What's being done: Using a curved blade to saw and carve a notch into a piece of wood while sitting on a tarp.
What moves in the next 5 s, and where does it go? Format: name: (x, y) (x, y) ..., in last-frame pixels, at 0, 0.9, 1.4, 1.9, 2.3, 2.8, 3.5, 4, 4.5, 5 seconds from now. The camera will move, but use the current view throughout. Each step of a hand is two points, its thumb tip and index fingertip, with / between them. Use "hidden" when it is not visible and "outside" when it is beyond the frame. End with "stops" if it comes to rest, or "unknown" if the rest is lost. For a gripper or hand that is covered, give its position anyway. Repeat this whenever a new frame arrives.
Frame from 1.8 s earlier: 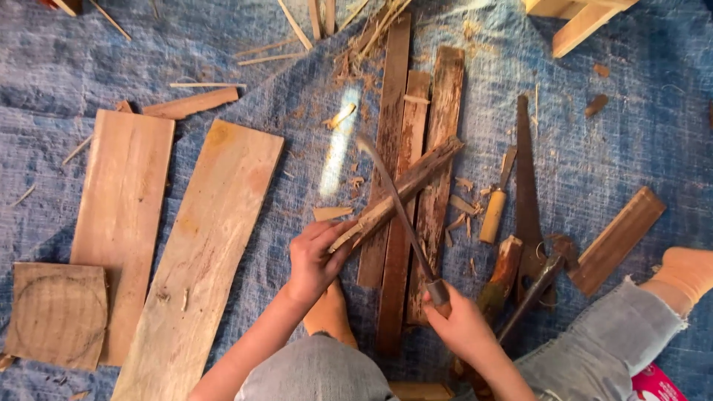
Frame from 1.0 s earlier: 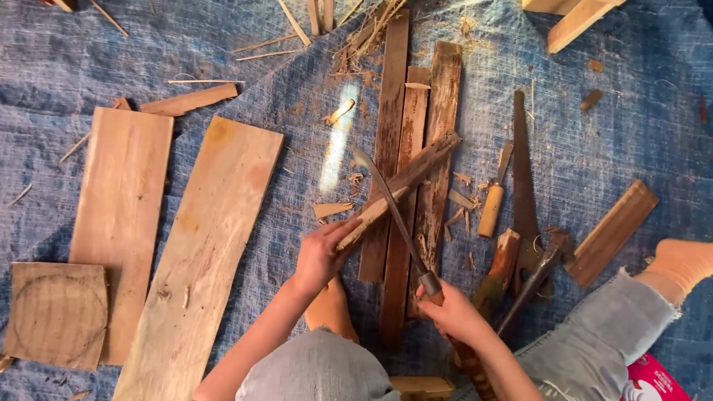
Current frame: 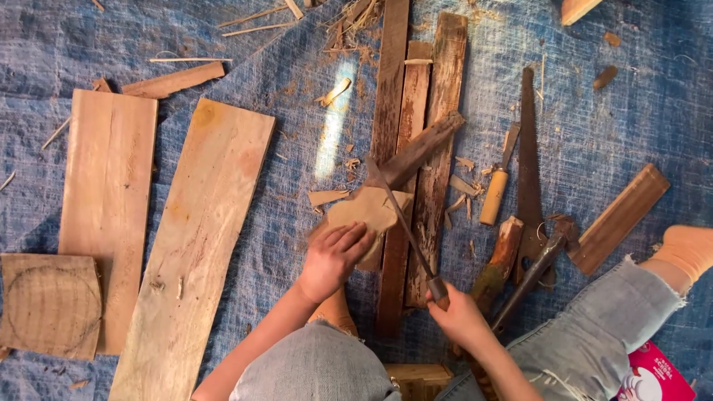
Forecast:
curved billhook blade with wooden handle: (429, 273) (423, 259) (425, 266) (426, 266) (431, 276) (429, 274) (420, 240) (423, 237) (440, 234) (420, 236)
small flat notched wood piece: (363, 215) (368, 210) (373, 220) (373, 220) (368, 226) (373, 222) (368, 192) (365, 190) stops
left hand: (365, 244)/(373, 230) (339, 245)/(355, 218) (350, 251)/(362, 228) (346, 251)/(359, 226) (346, 257)/(361, 233) (347, 254)/(363, 231) (341, 218)/(349, 196) (347, 209)/(350, 195) (344, 207)/(347, 195) (342, 206)/(346, 197)
right hand: (431, 306)/(428, 301) (422, 292)/(420, 285) (424, 302)/(424, 289) (430, 296)/(431, 290) (432, 314)/(433, 308) (432, 309)/(429, 299) (418, 273)/(417, 264) (424, 260)/(424, 249) (432, 268)/(435, 262) (417, 269)/(418, 265)

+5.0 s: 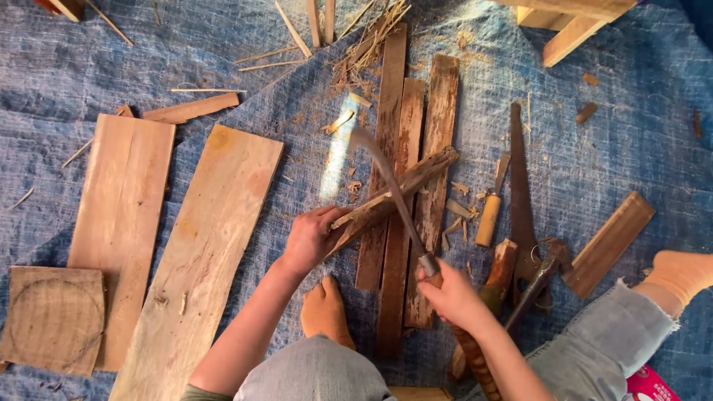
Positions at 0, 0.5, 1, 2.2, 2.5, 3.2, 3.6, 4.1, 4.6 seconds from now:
curved billhook blade with wooden handle: (422, 252) (420, 254) (420, 242) (435, 267) (435, 273) (425, 246) (417, 241) (431, 239) (439, 244)
left hand: (348, 221)/(351, 213) (348, 220)/(353, 211) (353, 216)/(359, 205) (352, 237)/(370, 226) (362, 254)/(376, 239) (352, 228)/(356, 214) (352, 220)/(354, 209) (349, 213)/(351, 205) (348, 216)/(346, 209)
right hand: (420, 284)/(421, 281) (419, 287)/(415, 282) (416, 270)/(428, 251) (431, 303)/(431, 296) (432, 308)/(431, 301) (421, 276)/(421, 271) (419, 267)/(422, 258) (424, 270)/(431, 258) (431, 278)/(432, 271)

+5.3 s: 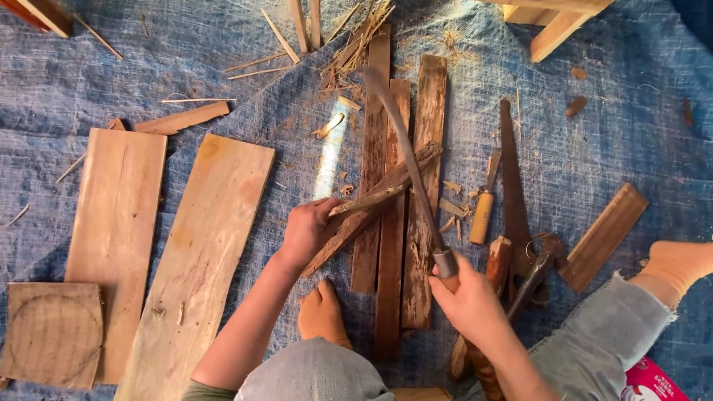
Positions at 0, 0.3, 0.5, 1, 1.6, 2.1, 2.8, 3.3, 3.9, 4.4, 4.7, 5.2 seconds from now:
curved billhook blade with wooden handle: (440, 247) (416, 252) (424, 251) (415, 253) (436, 252) (445, 253) (466, 272) (457, 267) (466, 283) (422, 263) (438, 273) (439, 269)
small flat notched wood piece: (365, 203) (363, 203) (364, 203) (360, 205) (354, 203) (340, 204) (436, 244) (459, 261) (364, 201) (294, 198) (304, 197) (358, 199)
short dark weathered wood stick: (371, 212) (371, 212) (371, 212) (371, 212) (371, 212) (371, 212) (371, 212) (371, 212) (371, 212) (371, 212) (424, 246) (422, 219)
left hand: (343, 211)/(343, 203) (347, 213)/(342, 208) (345, 213)/(337, 208) (351, 210)/(348, 206) (334, 213)/(325, 212) (319, 220)/(313, 209) (418, 253)/(403, 258) (407, 283)/(447, 267) (343, 208)/(346, 193) (278, 202)/(272, 208) (287, 202)/(278, 207) (342, 199)/(336, 194)
right hand: (430, 283)/(437, 272) (410, 284)/(410, 279) (419, 284)/(419, 277) (411, 282)/(410, 278) (429, 281)/(429, 274) (436, 284)/(436, 280) (462, 291)/(455, 293) (467, 275)/(477, 263) (458, 303)/(450, 287) (419, 284)/(419, 264) (434, 295)/(432, 278) (447, 278)/(431, 281)

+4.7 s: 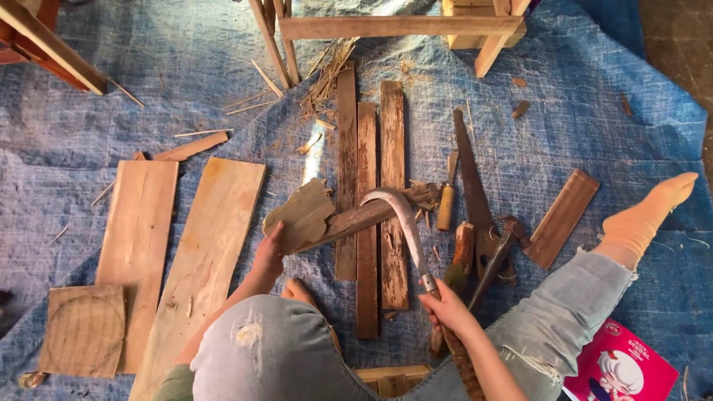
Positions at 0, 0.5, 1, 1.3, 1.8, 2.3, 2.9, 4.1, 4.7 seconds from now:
curved billhook blade with wooden handle: (426, 276) (425, 271) (419, 264) (409, 264) (407, 265) (407, 260) (403, 263) (428, 293) (402, 251)
small flat notched wood piece: (300, 216) (342, 210) (358, 210) (356, 208) (353, 211) (356, 212) (355, 211) (342, 200) (324, 205)
short dark weathered wood stick: (363, 215) (384, 211) (385, 214) (385, 214) (385, 214) (380, 215) (382, 218) (369, 200) (360, 193)
left hand: (283, 219)/(279, 228) (326, 210)/(323, 208) (338, 215)/(339, 204) (340, 213)/(339, 199) (342, 212)/(337, 192) (344, 210)/(340, 191) (342, 214)/(343, 203) (330, 205)/(320, 203) (314, 205)/(307, 193)
right hand: (422, 296)/(421, 282) (432, 278)/(419, 284) (418, 296)/(424, 278) (407, 289)/(409, 274) (405, 280)/(408, 290) (404, 272)/(409, 291) (401, 276)/(405, 291) (429, 307)/(421, 315) (403, 263)/(401, 276)

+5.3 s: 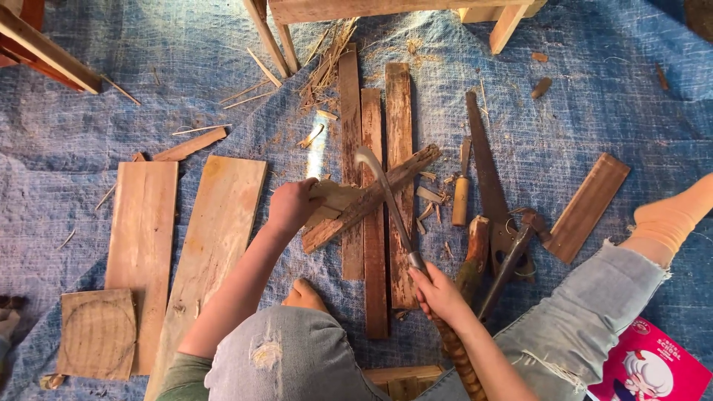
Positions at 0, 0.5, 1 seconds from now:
curved billhook blade with wooden handle: (413, 254) (422, 248) (431, 256)
right hand: (411, 269)/(409, 279) (422, 262)/(416, 266) (427, 275)/(424, 276)

